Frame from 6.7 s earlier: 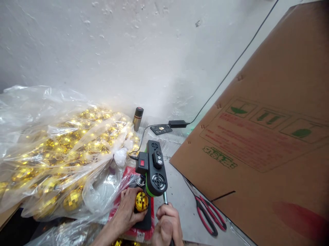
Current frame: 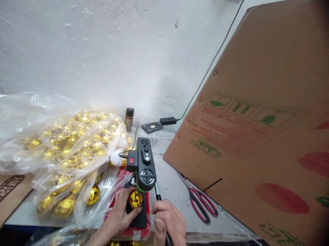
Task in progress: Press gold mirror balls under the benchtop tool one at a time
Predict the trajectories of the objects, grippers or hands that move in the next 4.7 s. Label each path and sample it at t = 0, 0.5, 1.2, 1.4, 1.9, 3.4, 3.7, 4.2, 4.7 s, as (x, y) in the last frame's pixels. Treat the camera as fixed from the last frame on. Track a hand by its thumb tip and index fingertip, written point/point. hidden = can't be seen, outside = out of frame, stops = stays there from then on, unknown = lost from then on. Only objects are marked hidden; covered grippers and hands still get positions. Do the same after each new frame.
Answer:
gold mirror ball: (93, 195) (93, 195) (93, 195) (93, 195) (93, 195) (117, 195) (129, 196) (134, 200) (135, 199)
press lever with black grip: (163, 220) (161, 222) (160, 224) (159, 224) (155, 222) (167, 214) (168, 212) (167, 216) (160, 222)
left hand: (138, 206)/(136, 191) (138, 206)/(137, 191) (138, 206)/(137, 192) (138, 206)/(137, 191) (139, 207)/(137, 191) (117, 190)/(119, 187) (133, 200)/(129, 185) (136, 207)/(135, 191) (139, 205)/(136, 195)
right hand: (161, 220)/(152, 223) (159, 216)/(149, 228) (157, 217)/(147, 227) (157, 218)/(147, 227) (155, 220)/(142, 228) (161, 198)/(155, 218) (162, 197)/(157, 217) (160, 202)/(153, 218) (158, 214)/(149, 230)

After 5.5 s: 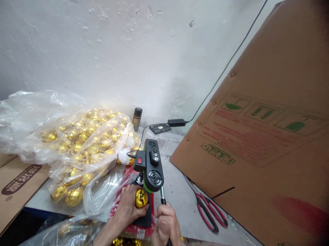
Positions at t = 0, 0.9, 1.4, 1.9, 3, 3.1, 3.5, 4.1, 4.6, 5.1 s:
press lever with black grip: (167, 225) (174, 219) (170, 222) (170, 222) (173, 222) (171, 223) (168, 224) stops
left hand: (142, 204)/(141, 195) (143, 207)/(141, 192) (123, 164)/(127, 160) unknown
right hand: (167, 218)/(153, 228) (169, 207)/(160, 220) (165, 208)/(155, 224) (168, 209)/(157, 224) (168, 208)/(160, 223) (166, 212)/(158, 225) (167, 217)/(153, 227) (166, 218)/(153, 227) (164, 220)/(154, 227) (165, 214)/(156, 226)

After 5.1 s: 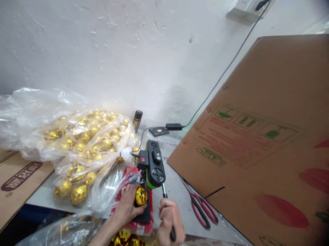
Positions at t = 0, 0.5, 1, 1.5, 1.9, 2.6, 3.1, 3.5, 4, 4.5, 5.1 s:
gold mirror ball: hidden hidden (103, 168) (129, 184) (135, 194) (139, 196) (132, 189) (136, 191) (139, 203) (140, 198) (139, 198)
press lever with black grip: (169, 217) (171, 212) (170, 213) (177, 205) (176, 209) (176, 211) (176, 211) (178, 208) (177, 210) (175, 214) (168, 217)
left hand: (140, 205)/(142, 189) (117, 179)/(121, 172) (104, 173)/(109, 163) (131, 180)/(128, 177) (137, 203)/(135, 185) (140, 204)/(141, 191) (135, 192)/(133, 181) (137, 197)/(136, 183) (137, 210)/(141, 193) (140, 206)/(140, 189) (140, 207)/(141, 191)
right hand: (166, 208)/(157, 219) (167, 200)/(157, 213) (167, 203)/(159, 216) (173, 191)/(166, 207) (172, 196)/(165, 209) (172, 199)/(165, 214) (172, 199)/(164, 211) (173, 196)/(167, 212) (174, 198)/(165, 211) (170, 202)/(160, 213) (167, 212)/(154, 219)

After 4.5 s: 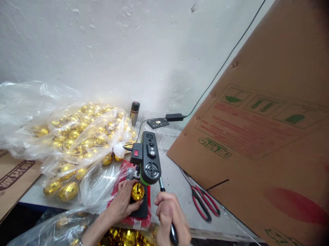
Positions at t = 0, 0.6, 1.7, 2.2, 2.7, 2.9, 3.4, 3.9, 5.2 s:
gold mirror ball: (107, 159) (107, 159) (107, 159) (107, 159) (109, 157) (108, 169) (132, 191) (137, 192) (137, 192)
press lever with black grip: (169, 215) (162, 216) (170, 212) (168, 213) (166, 214) (165, 215) (166, 214) (166, 214) (161, 215)
left hand: (138, 199)/(139, 183) (138, 201)/(139, 185) (137, 203)/(138, 186) (115, 180)/(117, 172) (115, 155)/(113, 152) (115, 166)/(111, 162) (134, 197)/(135, 182) (139, 197)/(139, 184) (139, 196)/(140, 184)
right hand: (164, 202)/(152, 214) (161, 212)/(148, 218) (168, 194)/(156, 212) unknown

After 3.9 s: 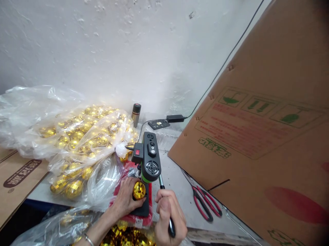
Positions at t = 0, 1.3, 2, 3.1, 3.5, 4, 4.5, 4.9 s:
gold mirror ball: (124, 156) (124, 156) (124, 156) (121, 166) (120, 171) (128, 190) (136, 189) (137, 191)
press lever with black grip: (167, 210) (162, 212) (171, 201) (163, 208) (168, 207) (170, 203) stops
right hand: (163, 199)/(155, 212) (160, 206)/(150, 212) (166, 189)/(157, 202) (161, 199)/(151, 208) (164, 194)/(155, 210) (165, 188)/(158, 204) (165, 192)/(157, 207) (166, 191)/(158, 206)

